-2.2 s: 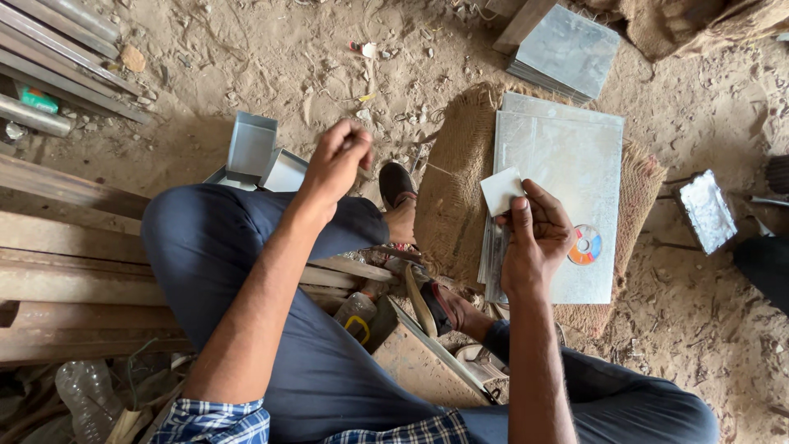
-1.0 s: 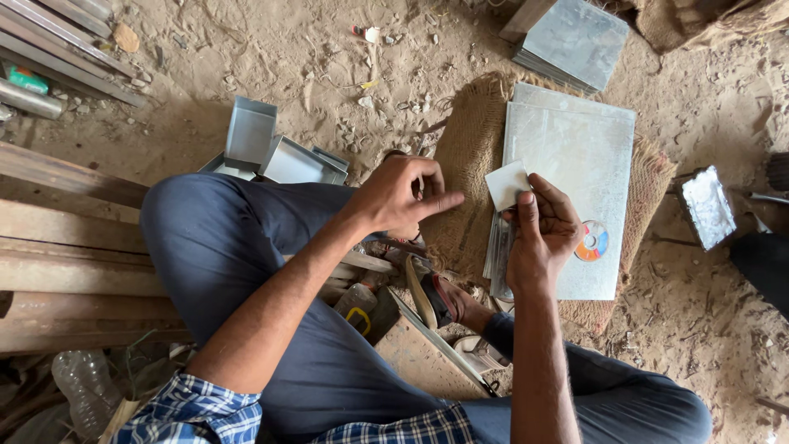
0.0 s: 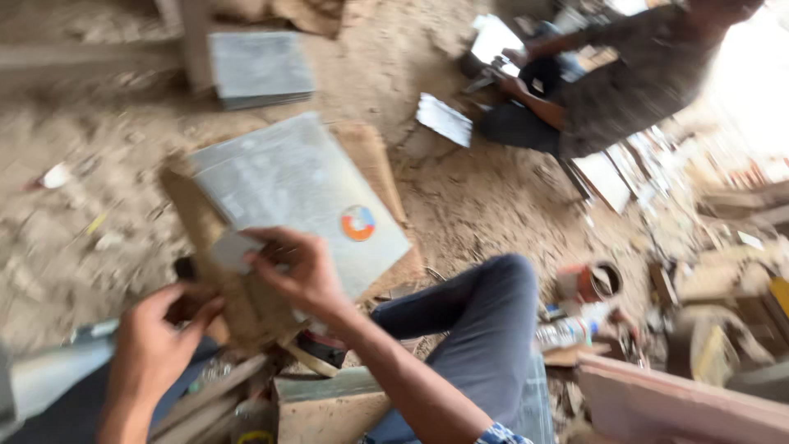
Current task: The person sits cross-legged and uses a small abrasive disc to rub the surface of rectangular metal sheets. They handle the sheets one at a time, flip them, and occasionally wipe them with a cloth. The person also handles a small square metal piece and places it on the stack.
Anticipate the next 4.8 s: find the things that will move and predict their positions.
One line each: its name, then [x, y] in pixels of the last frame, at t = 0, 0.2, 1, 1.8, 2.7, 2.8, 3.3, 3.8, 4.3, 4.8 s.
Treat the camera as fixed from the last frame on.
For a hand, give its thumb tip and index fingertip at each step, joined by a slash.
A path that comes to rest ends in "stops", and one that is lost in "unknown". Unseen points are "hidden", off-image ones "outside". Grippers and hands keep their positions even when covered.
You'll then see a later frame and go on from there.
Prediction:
small square metal piece: [234, 250] [232, 261] [214, 279] [223, 283] [214, 288] [213, 289] [208, 292] hidden hidden hidden
left hand: [219, 303]/[213, 295] [209, 300]/[204, 296] [205, 304]/[199, 298] [192, 299]/[190, 296] [190, 309]/[191, 298] [190, 309]/[192, 299] [190, 309]/[189, 304] stops
right hand: [254, 261]/[247, 231] [249, 265]/[241, 239] [222, 296]/[218, 267] [223, 290]/[208, 259] [185, 290]/[180, 260] [194, 297]/[193, 270] [193, 306]/[192, 273] [199, 302]/[196, 265] [195, 297]/[192, 257] [205, 313]/[196, 267]

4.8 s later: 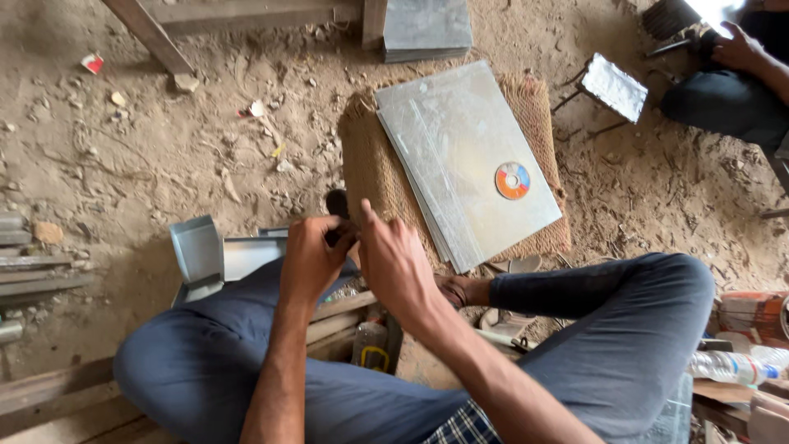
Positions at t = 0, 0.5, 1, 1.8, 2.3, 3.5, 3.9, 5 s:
small square metal piece: hidden [448, 199] [544, 250] [483, 221] [483, 221] [483, 221] [483, 221] [501, 252]
rectangular metal sheet: [469, 169] [469, 169] [469, 169] [469, 169] [478, 170] [484, 168] [491, 177] [491, 177]
left hand: [353, 231]/[353, 230] [353, 228]/[351, 228] [363, 200]/[364, 224] [474, 202]/[426, 175] [458, 206]/[431, 189] [469, 293]/[445, 275] [458, 287]/[448, 277] [476, 298]/[476, 289]
right hand: [368, 235]/[368, 194] [451, 215]/[455, 174] [561, 262]/[586, 223] [568, 222]/[578, 187] [570, 218]/[580, 188] [531, 245]/[552, 208] [570, 242]/[570, 213] [496, 302]/[499, 259]

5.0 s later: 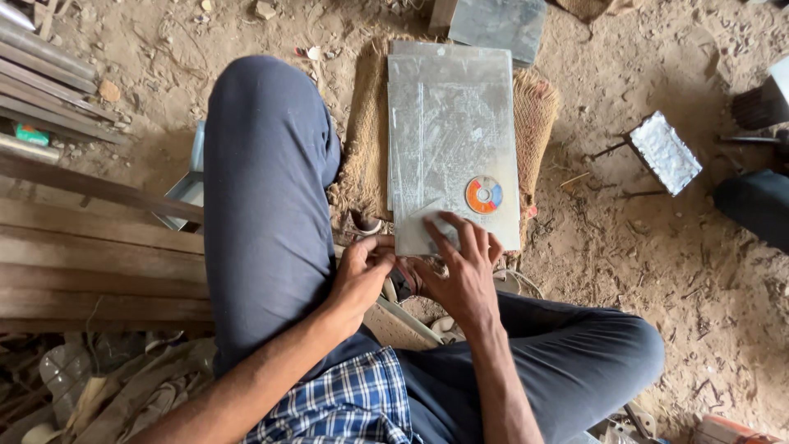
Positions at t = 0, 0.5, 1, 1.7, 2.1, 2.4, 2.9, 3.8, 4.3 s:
small square metal piece: [441, 229] [445, 235] [422, 238] [431, 232] [411, 237] stops
left hand: [394, 255]/[400, 249] [376, 240]/[389, 239] [357, 248]/[367, 242] [364, 253]/[373, 241] [375, 238]/[389, 233] [377, 236]/[389, 231] [375, 239]/[385, 227] [392, 235]/[402, 237] [415, 229]/[412, 233]
right hand: [412, 267]/[428, 227] [455, 245]/[475, 224] [427, 256]/[449, 218] [433, 257]/[443, 226] [407, 264]/[421, 227] [399, 259]/[418, 209] [406, 257]/[417, 213] [480, 219]/[485, 197] [463, 198]/[481, 183]

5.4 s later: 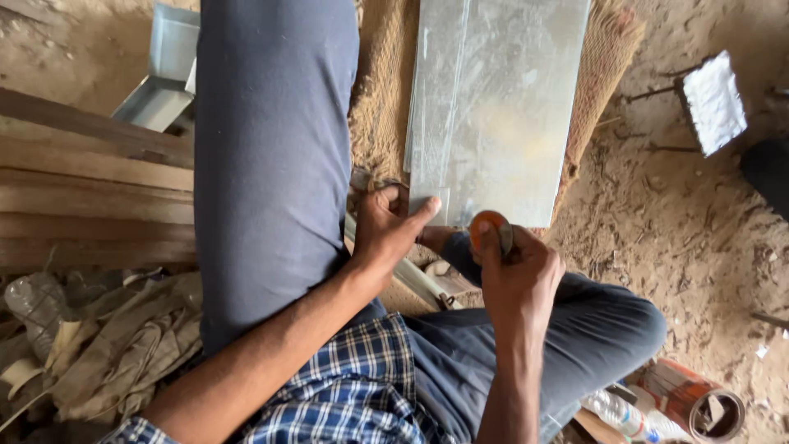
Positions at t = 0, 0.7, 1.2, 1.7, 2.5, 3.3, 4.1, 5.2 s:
small square metal piece: [429, 206] [429, 206] [430, 204] [429, 205] [429, 206] [430, 206] [373, 194] [437, 96]
orange and blue abrasive disc: [491, 234] [465, 211] [485, 199] [472, 192] [481, 239] [465, 217] [575, 259] [604, 268]
rectangular metal sheet: [496, 99] [496, 99] [496, 99] [496, 99] [496, 99] [496, 99] [459, 122] [494, 171]
left hand: [436, 205]/[427, 210] [437, 201]/[431, 206] [439, 202]/[433, 206] [437, 203]/[434, 205] [435, 201]/[425, 207] [437, 202]/[430, 204] [382, 195]/[354, 172] [445, 105]/[456, 69]
right hand: [482, 222]/[488, 245] [458, 199]/[464, 218] [482, 191]/[485, 213] [469, 178]/[473, 204] [474, 232]/[478, 237] [454, 211]/[462, 224] [587, 247]/[577, 243] [623, 265]/[608, 259]

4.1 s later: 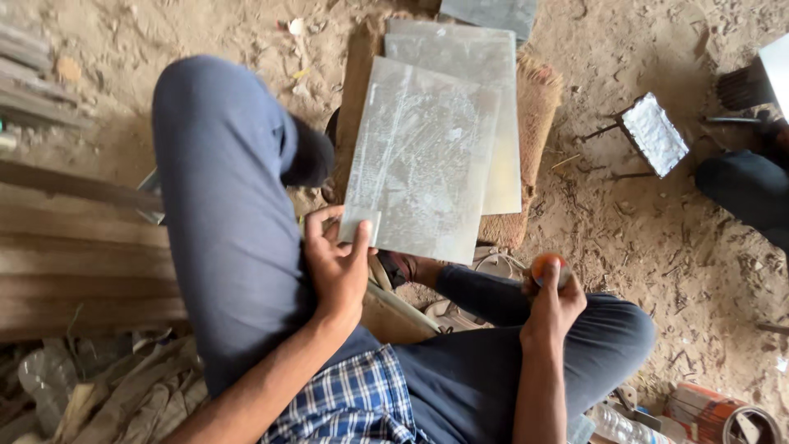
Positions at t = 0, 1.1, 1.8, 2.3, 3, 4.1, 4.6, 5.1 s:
small square metal piece: [360, 226] [402, 140] [427, 136] [422, 140] [409, 145] [366, 201] [370, 233] [375, 214]
orange and blue abrasive disc: [550, 271] [582, 278] [572, 257] [571, 257] [571, 259] [478, 219] [416, 205] [412, 207]
rectangular metal sheet: [422, 158] [464, 195] [491, 188] [488, 187] [479, 194] [452, 200] [452, 220] [453, 209]
left hand: [368, 225]/[343, 210] [409, 146]/[414, 119] [437, 140]/[439, 116] [431, 143]/[432, 122] [417, 149]/[417, 124] [379, 200]/[363, 190] [380, 232]/[363, 225] [384, 208]/[370, 214]
right hand: [556, 257]/[548, 256] [592, 271]/[580, 268] [579, 248]/[570, 249] [578, 248]/[567, 250] [579, 251]/[569, 251] [470, 217]/[472, 212] [410, 204]/[418, 208] [406, 209]/[415, 219]

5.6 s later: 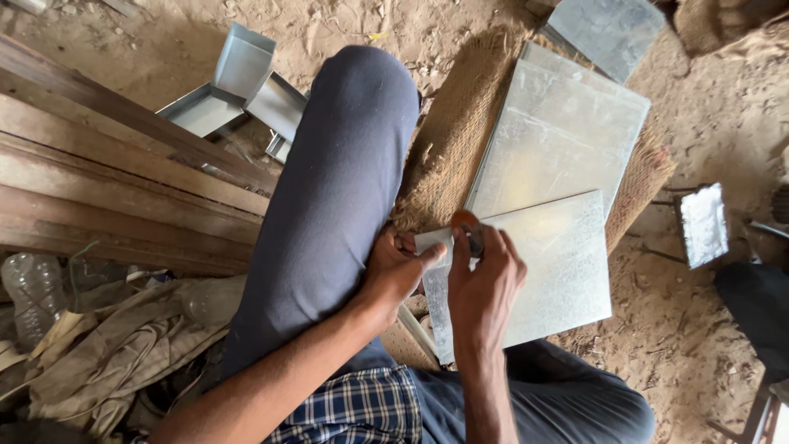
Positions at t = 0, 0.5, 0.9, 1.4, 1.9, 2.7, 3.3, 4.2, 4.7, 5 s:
small square metal piece: [433, 247] [434, 249] [434, 248] [433, 247] [433, 245] [405, 252] [457, 217] [443, 264] [445, 264] [448, 282]
orange and blue abrasive disc: [467, 232] [471, 248] [468, 238] [466, 238] [471, 257] [622, 348] [606, 332] [599, 331] stops
rectangular metal sheet: [518, 273] [519, 274] [518, 273] [519, 271] [518, 269] [511, 267] [550, 249] stops
left hand: [445, 247]/[424, 236] [448, 246]/[427, 235] [447, 247]/[427, 238] [446, 248]/[432, 240] [446, 249]/[427, 240] [416, 256]/[413, 245] [471, 220]/[462, 215] [432, 265]/[425, 263] [434, 266]/[429, 256] [432, 283]/[429, 274]
right hand: [462, 232]/[465, 238] [463, 245]/[467, 249] [462, 239]/[465, 245] [463, 239]/[467, 236] [468, 252]/[471, 244] [612, 331]/[616, 329] [610, 327]/[605, 322] [603, 325]/[599, 324] [598, 319]/[595, 318] [598, 320]/[596, 320]

